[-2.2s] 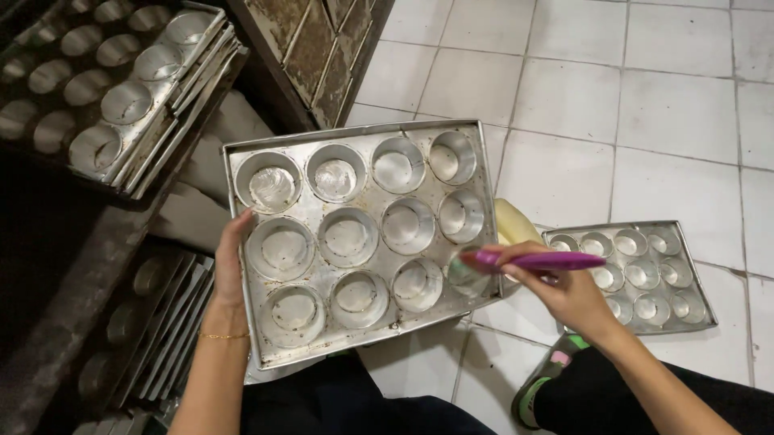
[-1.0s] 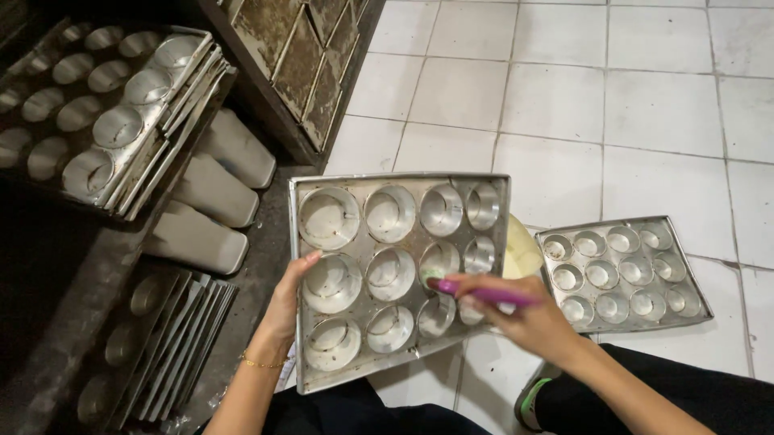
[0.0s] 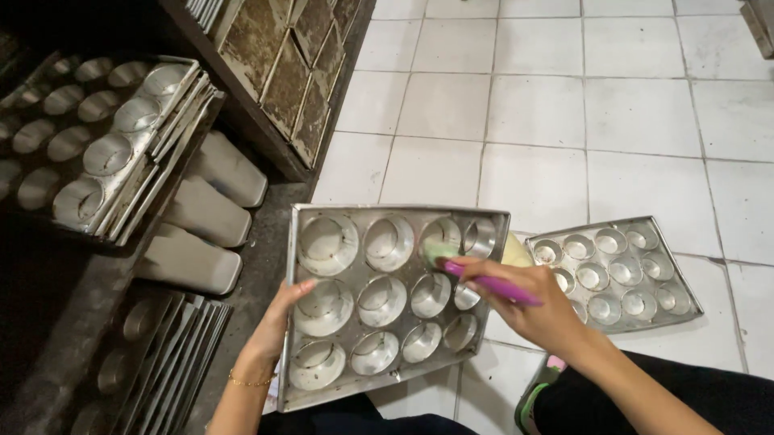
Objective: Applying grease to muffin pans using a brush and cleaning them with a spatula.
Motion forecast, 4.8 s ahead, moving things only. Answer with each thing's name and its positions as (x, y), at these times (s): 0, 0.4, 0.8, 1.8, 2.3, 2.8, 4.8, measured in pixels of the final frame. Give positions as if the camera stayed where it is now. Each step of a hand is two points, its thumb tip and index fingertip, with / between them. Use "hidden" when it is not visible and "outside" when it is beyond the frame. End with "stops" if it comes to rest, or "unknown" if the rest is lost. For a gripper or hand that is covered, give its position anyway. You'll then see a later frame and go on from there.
silver twelve-cup muffin pan: (397, 300) (393, 294) (385, 293) (357, 272) (366, 276) (547, 207) (592, 292)
purple-handled pastry brush: (481, 278) (548, 217) (505, 236) (503, 245) (519, 232) outside (588, 236)
stained twelve-cup muffin pan: hidden hidden hidden hidden hidden (379, 274) (374, 291)
left hand: (304, 285)/(315, 274) (289, 278)/(314, 279) (277, 278)/(300, 279) (238, 265)/(268, 258) (251, 266)/(280, 263) (456, 166)/(476, 172) (403, 344)/(401, 351)
right hand: (472, 288)/(467, 283) (529, 217)/(523, 209) (490, 237)/(485, 222) (483, 264)/(469, 258) (507, 234)/(501, 228) outside (634, 229)/(619, 225)

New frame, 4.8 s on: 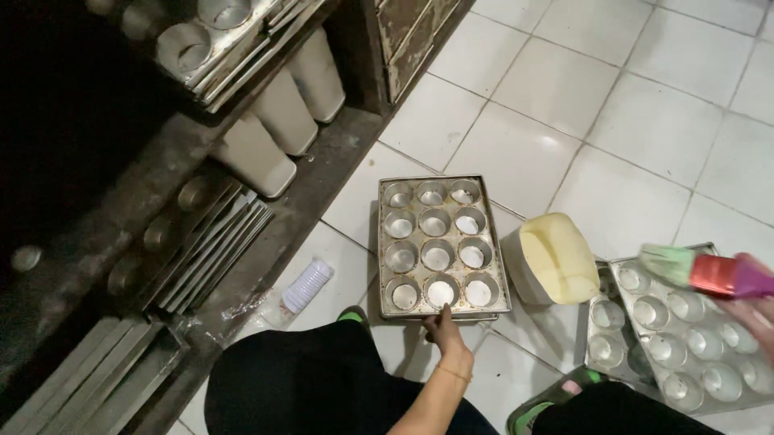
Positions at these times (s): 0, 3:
stained twelve-cup muffin pan: (438, 247) outside
left hand: (446, 307)/(441, 312) outside

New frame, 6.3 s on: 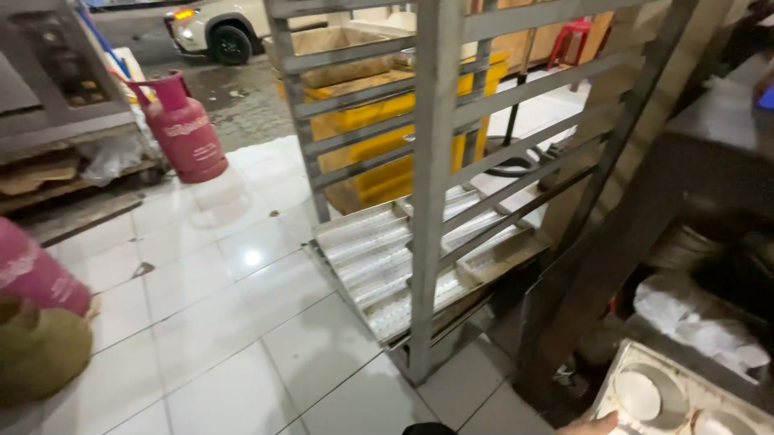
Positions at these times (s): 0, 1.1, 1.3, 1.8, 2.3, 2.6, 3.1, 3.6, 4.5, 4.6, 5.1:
right hand: (719, 365)/(720, 357) outside outside outside outside outside outside outside outside outside outside

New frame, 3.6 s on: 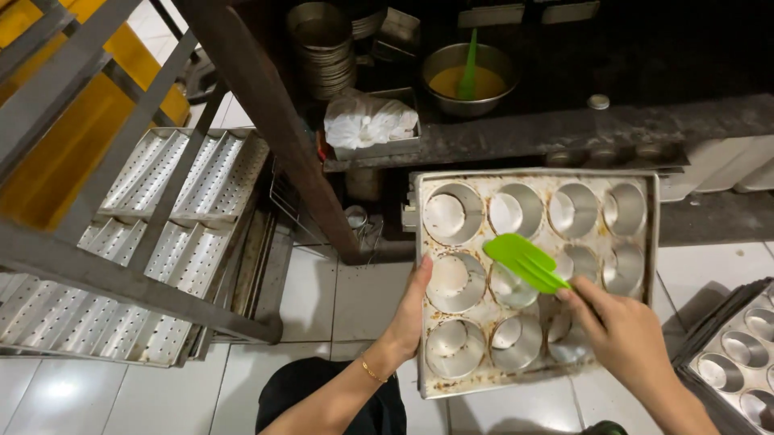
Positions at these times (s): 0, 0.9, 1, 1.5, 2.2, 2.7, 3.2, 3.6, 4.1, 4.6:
stained twelve-cup muffin pan: (538, 278) (532, 294) (534, 298) (549, 304) (533, 279) (535, 294) (554, 325) (554, 318) (554, 337) (551, 325)
lime green spatula: (536, 269) (515, 296) (512, 288) (518, 275) (472, 297) (543, 294) (506, 292) (537, 282) (527, 283) (534, 290)
left hand: (423, 258)/(456, 249) (435, 258)/(466, 260) (435, 259)/(465, 255) (438, 269)/(469, 262) (438, 295)/(451, 273) (428, 285)/(458, 271) (443, 287)/(470, 274) (437, 274)/(474, 272) (457, 286)/(480, 273) (447, 280)/(477, 277)
right hand: (565, 299)/(571, 292) (541, 327)/(545, 313) (545, 322)/(549, 308) (543, 308)/(551, 305) (505, 322)/(511, 321) (574, 318)/(583, 309) (544, 313)/(552, 306) (570, 304)/(584, 296) (564, 307)/(574, 295) (573, 313)/(575, 304)

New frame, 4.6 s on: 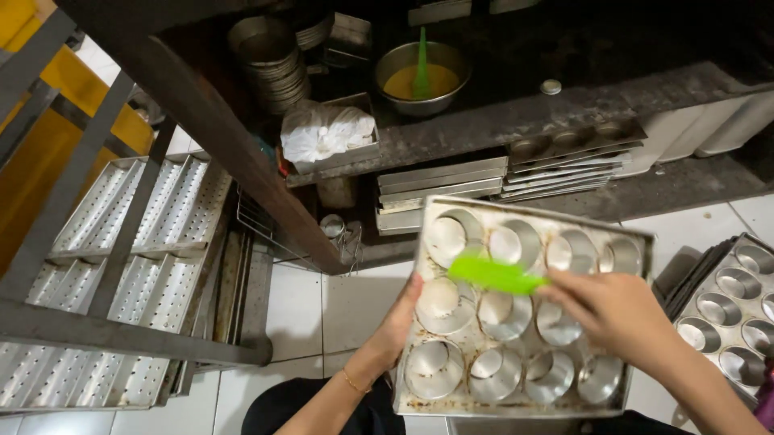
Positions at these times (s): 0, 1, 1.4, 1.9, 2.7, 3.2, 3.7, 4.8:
stained twelve-cup muffin pan: (525, 312) (531, 320) (526, 324) (523, 328) (502, 325) (498, 309) (490, 284) (477, 271)
lime green spatula: (507, 278) (520, 246) (554, 240) (521, 256) (532, 266) (518, 289) (550, 269) (496, 267)
left hand: (419, 277)/(451, 271) (416, 279)/(451, 281) (412, 279)/(450, 281) (414, 282)/(448, 283) (419, 293)/(435, 278) (427, 296)/(431, 268) (406, 295)/(420, 275) (417, 313)/(411, 280)
right hand: (544, 298)/(546, 288) (545, 282)/(549, 278) (584, 262)/(595, 265) (560, 271)/(563, 271) (569, 283)/(582, 282) (552, 313)/(567, 310) (566, 301)/(568, 312) (506, 304)/(511, 318)

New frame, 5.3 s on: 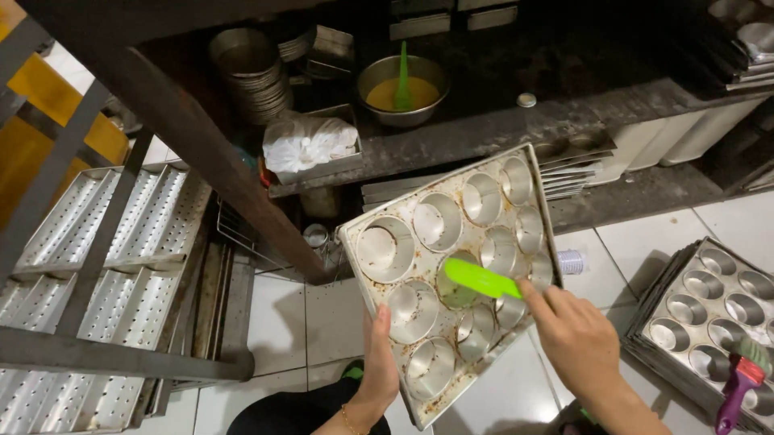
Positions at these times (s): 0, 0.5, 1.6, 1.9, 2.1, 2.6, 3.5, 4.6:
stained twelve-cup muffin pan: (460, 275) (465, 279) (474, 292) (469, 289) (469, 290) (480, 297) (498, 314) (496, 308)
lime green spatula: (491, 283) (482, 286) (477, 268) (474, 286) (475, 291) (499, 289) (476, 280) (448, 315)
left hand: (381, 308)/(394, 287) (379, 306)/(407, 283) (394, 310)/(406, 283) (397, 311)/(405, 280) (398, 312)/(401, 277) (381, 293)/(410, 277) (394, 294)/(429, 286) (391, 299)/(421, 284)
right hand: (543, 307)/(529, 281) (538, 312)/(515, 280) (499, 306)/(495, 305) (496, 322)/(492, 339) (492, 329)/(491, 350) (523, 316)/(528, 309) (505, 311)/(510, 300) (476, 337)/(480, 336)

